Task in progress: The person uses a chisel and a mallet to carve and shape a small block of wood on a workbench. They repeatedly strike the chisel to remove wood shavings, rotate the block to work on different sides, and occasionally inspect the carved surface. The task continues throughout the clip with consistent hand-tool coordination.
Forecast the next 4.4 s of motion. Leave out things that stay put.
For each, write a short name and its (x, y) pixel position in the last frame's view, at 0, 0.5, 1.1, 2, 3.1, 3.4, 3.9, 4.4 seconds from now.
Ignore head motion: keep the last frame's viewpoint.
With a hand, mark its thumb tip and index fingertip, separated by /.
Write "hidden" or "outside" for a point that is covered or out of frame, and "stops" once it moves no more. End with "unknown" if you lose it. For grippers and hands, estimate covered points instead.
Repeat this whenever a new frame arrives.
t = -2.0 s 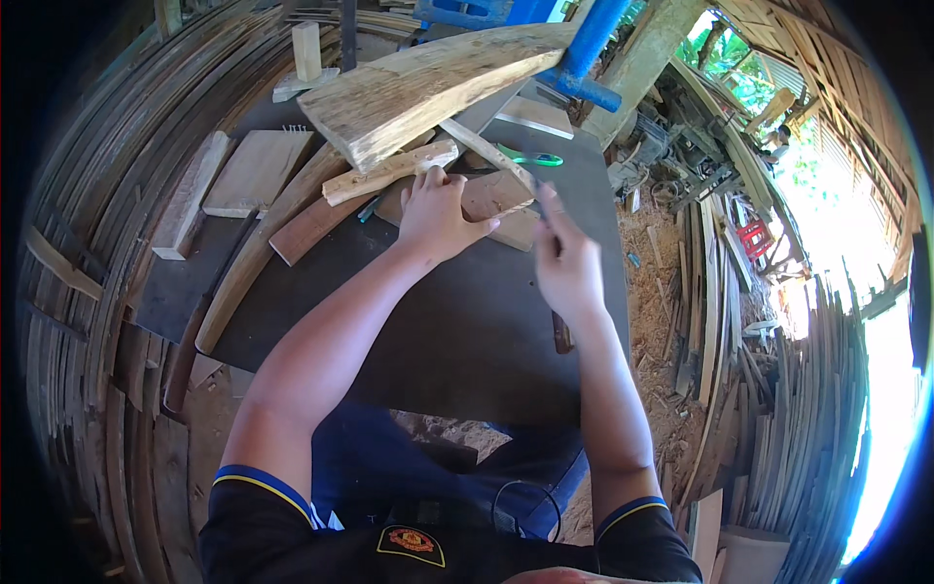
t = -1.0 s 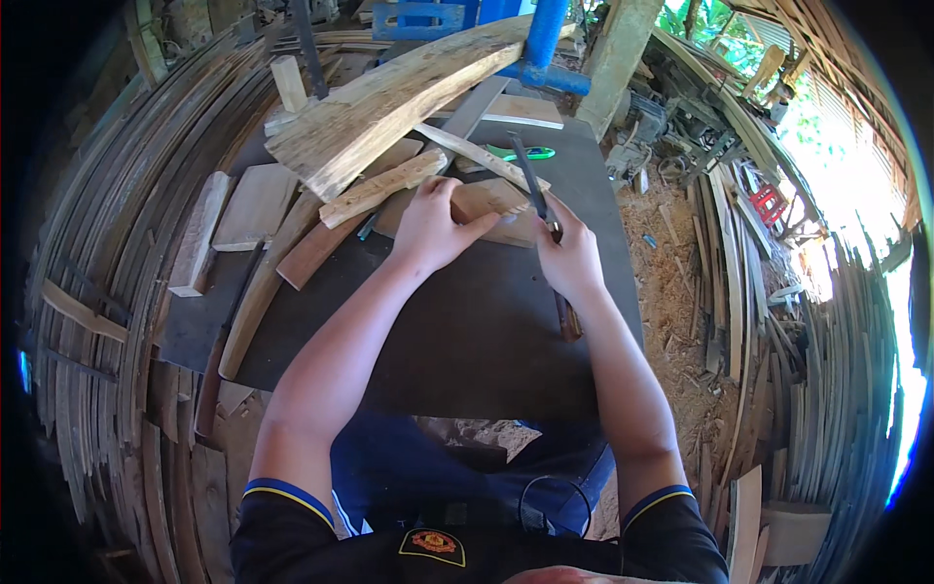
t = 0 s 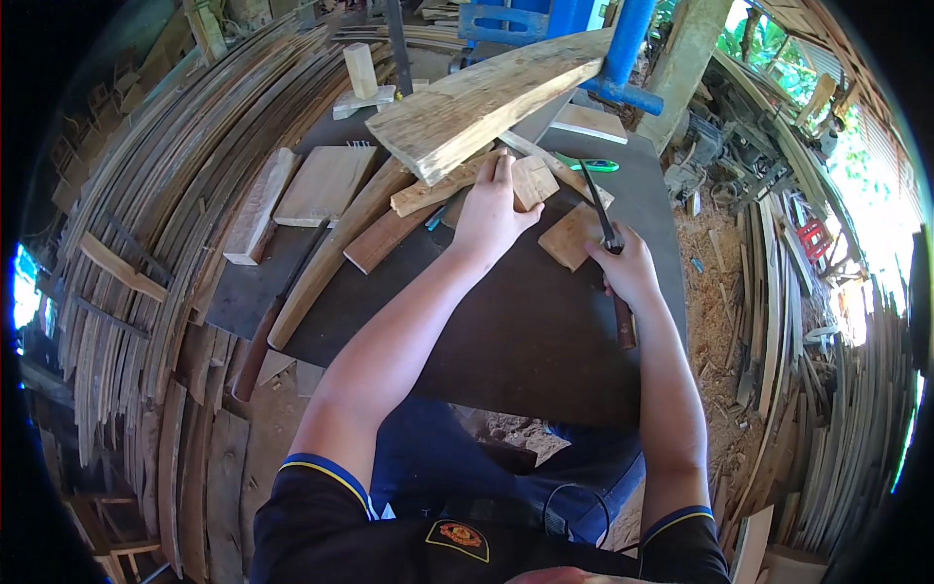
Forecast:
small reddish-brown carved wood block: (528, 181) (560, 210) (561, 233) (554, 220) stops
long chisel with brown wooden handle: (613, 248) (608, 250) (612, 253) (603, 253) (601, 259) (602, 269) (606, 235) (597, 263)
left hand: (541, 207)/(508, 156) (558, 234)/(538, 183) (553, 261)/(546, 206) (547, 248)/(535, 196) (559, 248)/(539, 198) stops
right hand: (587, 247)/(613, 228) (593, 246)/(603, 238) (591, 230)/(600, 251) (589, 234)/(598, 245) (587, 238)/(592, 199) stops

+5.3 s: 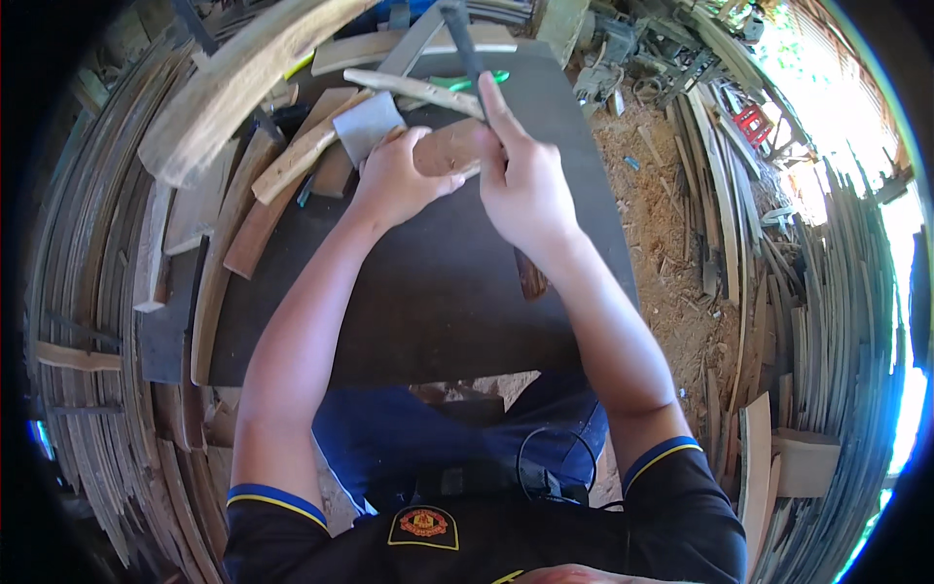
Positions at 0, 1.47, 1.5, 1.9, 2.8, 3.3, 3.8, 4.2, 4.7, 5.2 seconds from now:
small reddish-brown carved wood block: (448, 150) (458, 147) (456, 149) (454, 146) (444, 126) (451, 139) (459, 143) (463, 147) stops
long chisel with brown wooden handle: (501, 153) (519, 183) (507, 186) (518, 172) (506, 159) (499, 157) stops
left hand: (455, 185)/(423, 138) (462, 181)/(426, 128) (465, 179)/(429, 126) (465, 175)/(430, 128) (433, 145)/(429, 106) (442, 165)/(434, 114) (451, 173)/(440, 116) (457, 181)/(444, 114) (454, 185)/(436, 112) (455, 189)/(436, 112)
right hand: (474, 152)/(478, 103) (493, 147)/(490, 104) (490, 156)/(486, 115) (496, 147)/(515, 116) (470, 153)/(482, 146) (460, 145)/(485, 139) (464, 145)/(479, 137) (470, 141)/(478, 137) stops

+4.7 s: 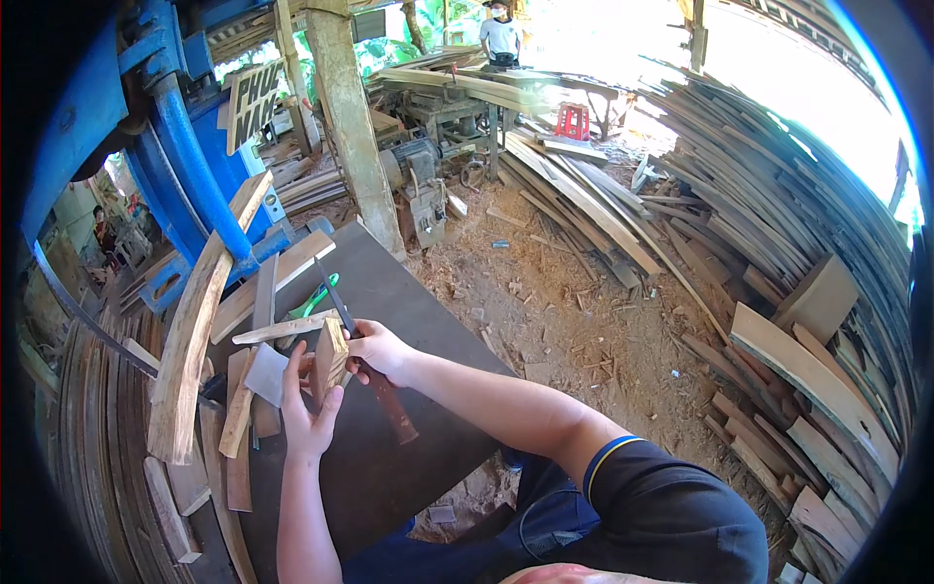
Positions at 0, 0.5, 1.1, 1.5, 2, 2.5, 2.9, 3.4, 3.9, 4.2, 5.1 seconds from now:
long chisel with brown wooden handle: (360, 349) (361, 348) (361, 349) (361, 348) (361, 349) (360, 350) (360, 350) (360, 350) (361, 350) (366, 353) (390, 334)
right hand: (334, 346)/(337, 340) (335, 347)/(339, 339) (334, 346)/(339, 339) (336, 341)/(339, 338) (336, 344)/(333, 339) (337, 345)/(334, 340) (335, 344)/(338, 341) (335, 345)/(338, 341) (335, 343)/(336, 340) (348, 335)/(346, 333) (361, 345)/(378, 344)

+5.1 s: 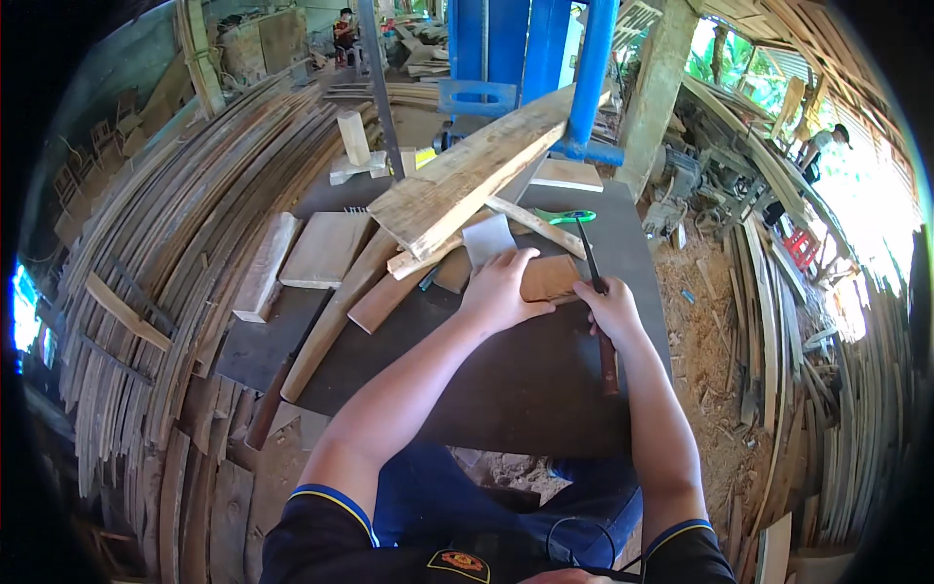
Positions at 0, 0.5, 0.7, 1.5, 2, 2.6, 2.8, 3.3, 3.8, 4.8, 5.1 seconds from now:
right hand: (575, 285)/(583, 294) (569, 283)/(579, 296) (569, 284)/(579, 297) (571, 288)/(580, 300) (572, 288)/(579, 299) (570, 287)/(578, 298) (569, 286)/(577, 297) (568, 282)/(576, 295) (570, 280)/(576, 293) (588, 279)/(580, 248) (594, 277)/(585, 251)

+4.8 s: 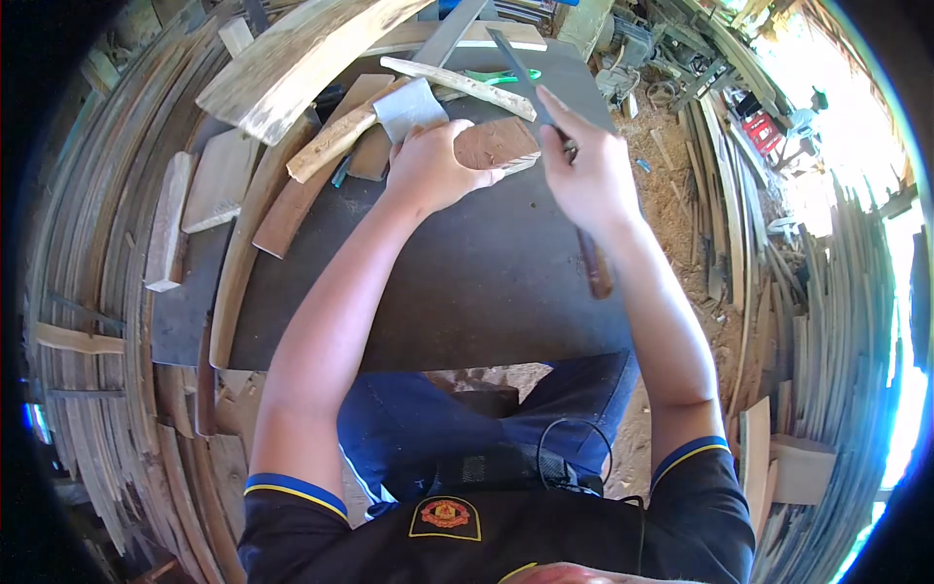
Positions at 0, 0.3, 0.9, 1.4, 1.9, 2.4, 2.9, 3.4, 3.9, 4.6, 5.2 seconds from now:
long chisel with brown wooden handle: (571, 158) (574, 160) (579, 165) (576, 153) (575, 161) (563, 160) (572, 169) (554, 208) (586, 187) (553, 210) (557, 200)
left hand: (499, 177)/(461, 124) (502, 177)/(468, 126) (504, 176)/(470, 122) (503, 175)/(469, 122) (501, 174)/(468, 122) (503, 175)/(468, 119) (503, 175)/(471, 119) (507, 177)/(471, 119) (499, 186)/(460, 127) (578, 302)/(612, 274) (568, 470)/(637, 414)
right hand: (541, 141)/(526, 105) (548, 139)/(533, 108) (544, 137)/(533, 107) (542, 140)/(530, 109) (538, 141)/(523, 134) (531, 153)/(511, 126) (542, 151)/(527, 133) (538, 149)/(524, 117) (563, 154)/(559, 122) (542, 184)/(535, 152) (546, 185)/(545, 149)

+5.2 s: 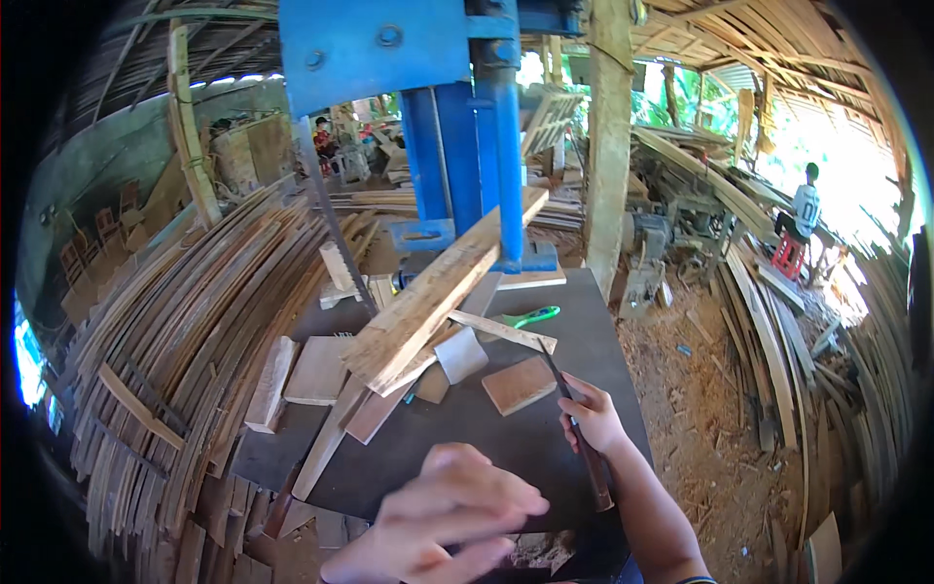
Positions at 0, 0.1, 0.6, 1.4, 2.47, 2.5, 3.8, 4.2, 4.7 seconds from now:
long chisel with brown wooden handle: (574, 413) (579, 411) (605, 400) (604, 405) (583, 420) (583, 420) (583, 417) (586, 411) (596, 442)
left hand: (501, 554)/(495, 503) (428, 536)/(422, 459) (420, 398)/(441, 384) (491, 363)/(503, 359) (521, 398)/(495, 351) (521, 395)/(494, 350) (511, 373)/(493, 360) (506, 370)/(497, 360) (516, 380)/(500, 360)
right hand: (563, 403)/(565, 373) (569, 395)/(571, 368) (597, 376)/(591, 351) (597, 381)/(585, 357) (571, 404)/(573, 372) (571, 403)/(574, 372) (571, 395)/(576, 367) (576, 390)/(568, 386) (581, 386)/(579, 397)

